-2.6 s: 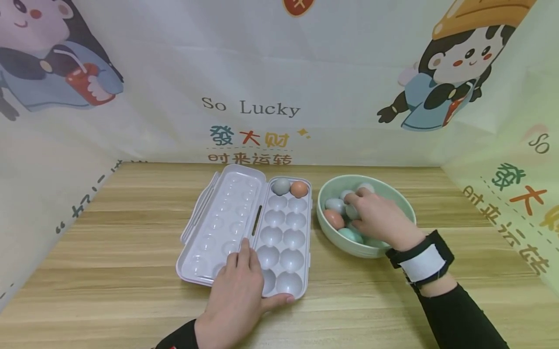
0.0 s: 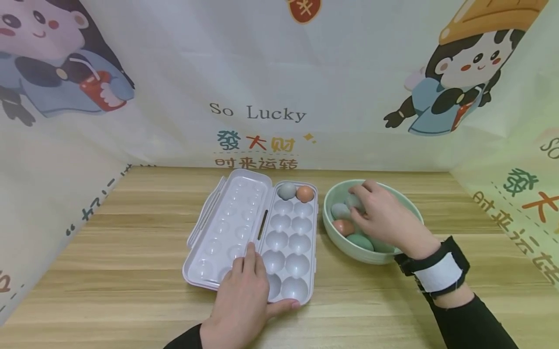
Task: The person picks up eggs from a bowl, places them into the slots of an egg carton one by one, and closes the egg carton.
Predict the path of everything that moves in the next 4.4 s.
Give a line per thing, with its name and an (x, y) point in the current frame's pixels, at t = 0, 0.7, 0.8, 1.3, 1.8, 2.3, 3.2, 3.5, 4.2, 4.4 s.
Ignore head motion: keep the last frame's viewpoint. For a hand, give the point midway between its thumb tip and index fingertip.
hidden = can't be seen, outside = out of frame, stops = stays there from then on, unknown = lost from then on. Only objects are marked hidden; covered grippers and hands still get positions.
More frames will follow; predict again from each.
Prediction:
grey egg: (355, 203) (342, 207) (341, 208) (327, 204) (305, 192) (297, 197) (284, 205) stops
right hand: (339, 198) (329, 202) (327, 203) (311, 201) (294, 191) (286, 196) (277, 200) stops

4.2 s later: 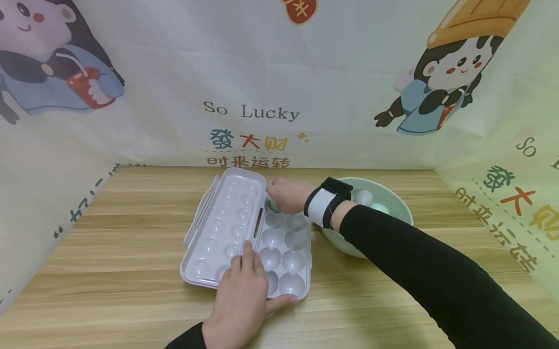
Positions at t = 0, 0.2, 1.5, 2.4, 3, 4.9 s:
right hand: (269, 200) (269, 200) (283, 190) (329, 199) (342, 227) (344, 231)

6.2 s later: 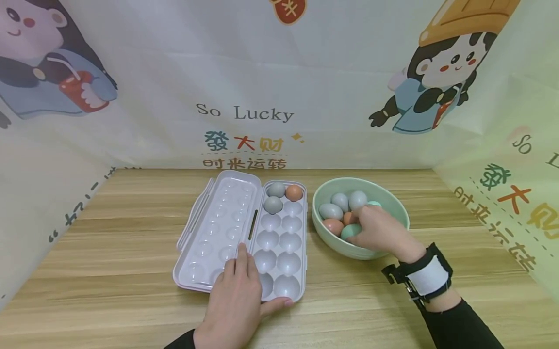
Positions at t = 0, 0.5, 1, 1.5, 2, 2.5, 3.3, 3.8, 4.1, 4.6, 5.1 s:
mint green egg: (351, 232) (352, 229) (352, 224) (350, 219) (350, 218) (346, 212) (342, 208) (327, 206) (307, 197) (290, 202) (289, 205)
right hand: (340, 230) (338, 225) (335, 221) (334, 217) (334, 214) (331, 209) (328, 205) (313, 204) (296, 198) (285, 200) (285, 202)

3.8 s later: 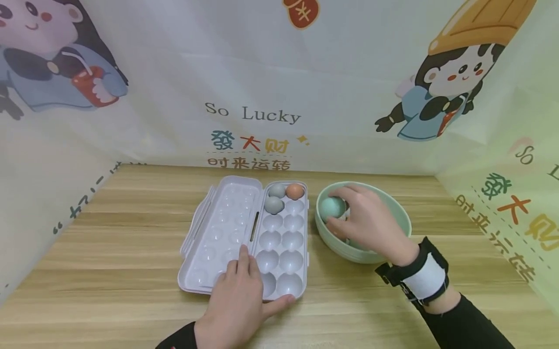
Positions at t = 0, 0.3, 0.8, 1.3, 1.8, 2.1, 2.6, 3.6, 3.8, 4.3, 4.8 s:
mint green egg: (332, 208) (312, 199) (294, 203) (293, 206) stops
right hand: (318, 206) (301, 200) (289, 201) (289, 203) (287, 201) (286, 202) (285, 204) (287, 206) (291, 202) (304, 191) (333, 205)

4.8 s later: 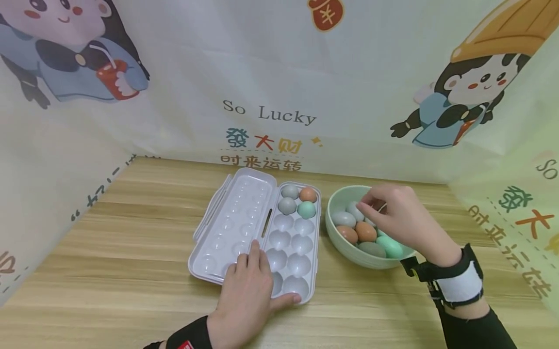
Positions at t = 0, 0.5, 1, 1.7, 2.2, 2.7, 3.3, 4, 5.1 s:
right hand: (346, 208) (363, 227) (359, 236) stops

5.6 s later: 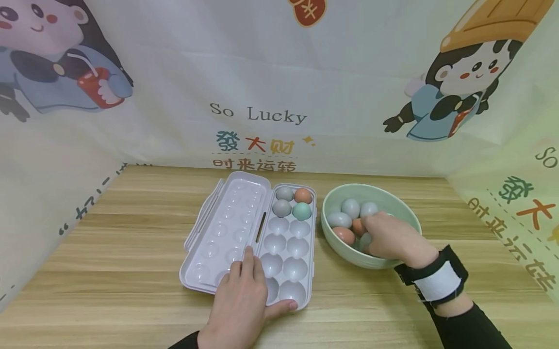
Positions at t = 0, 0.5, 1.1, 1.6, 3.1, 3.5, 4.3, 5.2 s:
grey egg: (368, 241) (369, 238) (366, 224) (361, 216) (332, 214) (306, 208) (278, 225) (276, 226)
right hand: (356, 238) (353, 233) (347, 218) (342, 214) (318, 213) (295, 208) (274, 219) (268, 221)

